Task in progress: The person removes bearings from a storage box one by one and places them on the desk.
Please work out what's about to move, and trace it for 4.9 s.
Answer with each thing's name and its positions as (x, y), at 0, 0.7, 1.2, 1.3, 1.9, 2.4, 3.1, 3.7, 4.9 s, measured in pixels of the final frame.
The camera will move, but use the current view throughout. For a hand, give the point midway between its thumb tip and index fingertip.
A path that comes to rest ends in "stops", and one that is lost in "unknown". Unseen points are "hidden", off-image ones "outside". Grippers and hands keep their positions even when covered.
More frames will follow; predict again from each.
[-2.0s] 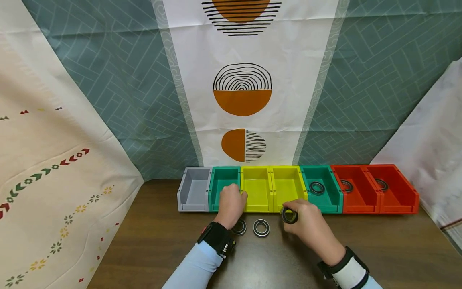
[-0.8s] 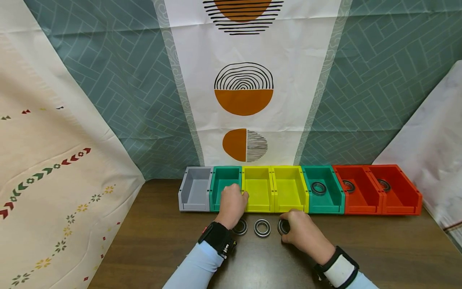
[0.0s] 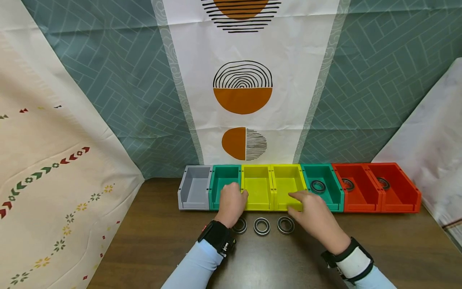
right hand: (287, 202) (314, 178) (311, 181) (311, 182) (312, 185) (311, 189) (312, 193) (313, 188) (314, 184)

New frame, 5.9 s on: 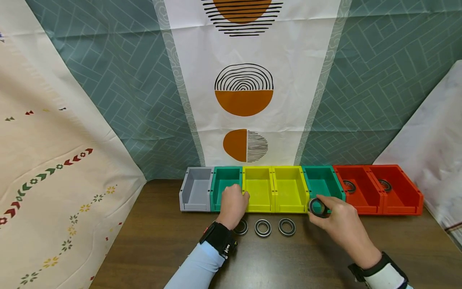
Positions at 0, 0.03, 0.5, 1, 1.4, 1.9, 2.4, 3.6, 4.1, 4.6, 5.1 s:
black and silver ring bearing: (318, 207) (318, 208) (314, 220) (312, 224) stops
right hand: (311, 206) (311, 207) (309, 223) (306, 226) (306, 226) (307, 227) (309, 213) (349, 181) (345, 185) (345, 188) (345, 189)

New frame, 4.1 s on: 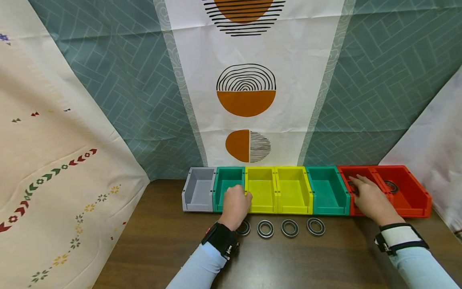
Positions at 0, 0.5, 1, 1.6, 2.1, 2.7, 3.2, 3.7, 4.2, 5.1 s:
black and silver ring bearing: (354, 187) (354, 189) (353, 190) (353, 190) (355, 190) (358, 190) (364, 180) (354, 181) (347, 188) (346, 208)
right hand: (349, 186) (350, 189) (349, 190) (350, 191) (351, 194) (353, 192) (359, 180) (350, 180) (341, 188) (339, 208)

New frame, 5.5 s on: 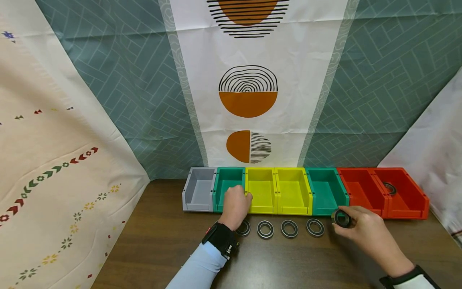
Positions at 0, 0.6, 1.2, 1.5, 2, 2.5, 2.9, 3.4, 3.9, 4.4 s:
black and silver ring bearing: (342, 218) (342, 225) (342, 228) stops
right hand: (336, 217) (335, 225) (336, 229) (336, 230) (336, 231) (342, 210) (364, 184) (385, 177) (388, 181) (387, 185)

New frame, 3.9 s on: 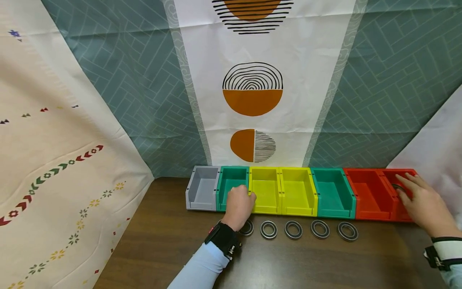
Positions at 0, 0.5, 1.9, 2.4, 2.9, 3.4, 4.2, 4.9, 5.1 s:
black and silver ring bearing: (398, 189) (398, 189) hidden hidden (402, 197) (409, 186) (397, 190) (388, 210) (386, 215)

